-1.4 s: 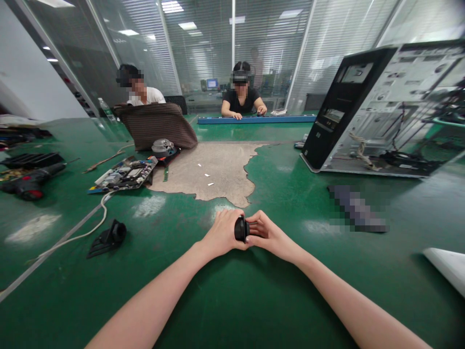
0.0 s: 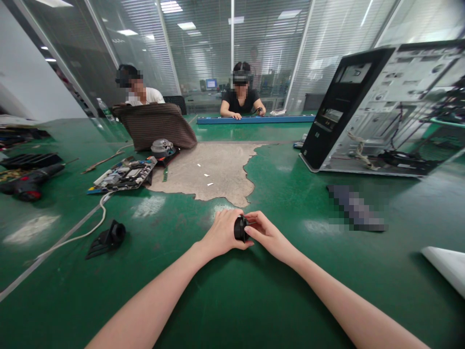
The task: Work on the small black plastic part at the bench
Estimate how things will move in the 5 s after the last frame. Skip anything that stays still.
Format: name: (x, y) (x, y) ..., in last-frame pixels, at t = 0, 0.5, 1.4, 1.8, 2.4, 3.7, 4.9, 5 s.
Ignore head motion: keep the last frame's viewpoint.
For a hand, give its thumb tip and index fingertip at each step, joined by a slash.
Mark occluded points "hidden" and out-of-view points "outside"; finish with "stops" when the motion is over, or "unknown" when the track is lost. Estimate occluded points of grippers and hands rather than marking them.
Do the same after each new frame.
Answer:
right hand: (247, 228)/(245, 221) (247, 229)/(246, 223) (248, 241)/(249, 226) (247, 229)/(246, 219) (246, 231)/(246, 221) (247, 234)/(245, 223) (247, 234)/(245, 223) (248, 239)/(246, 224)

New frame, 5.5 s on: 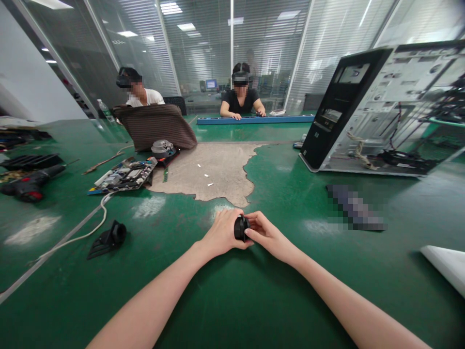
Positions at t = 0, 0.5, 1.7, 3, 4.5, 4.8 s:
left hand: (249, 244)/(245, 217) (250, 244)/(245, 218) (253, 250)/(246, 219) (249, 245)/(246, 218) (241, 218)/(246, 218) (248, 222)/(246, 221)

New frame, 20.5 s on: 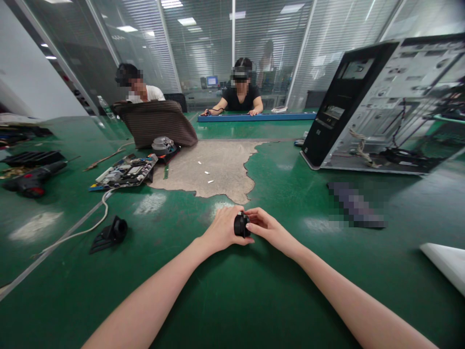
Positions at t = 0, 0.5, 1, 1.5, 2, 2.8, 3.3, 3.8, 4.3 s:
small black plastic part with round collar: (240, 225) (240, 225) (240, 225) (241, 225) (240, 227) (246, 235) (245, 234) stops
left hand: (251, 243)/(245, 213) (251, 243)/(245, 213) (251, 243)/(245, 213) (251, 243)/(246, 214) (253, 246)/(245, 215) (249, 253)/(252, 215) (253, 253)/(252, 214) (249, 246)/(247, 214) (247, 247)/(249, 218)
right hand: (248, 227)/(247, 218) (247, 228)/(246, 218) (247, 229)/(247, 218) (248, 229)/(249, 217) (244, 230)/(246, 221) (253, 234)/(254, 226) (250, 233)/(251, 224) (248, 231)/(246, 221) (250, 233)/(249, 225)

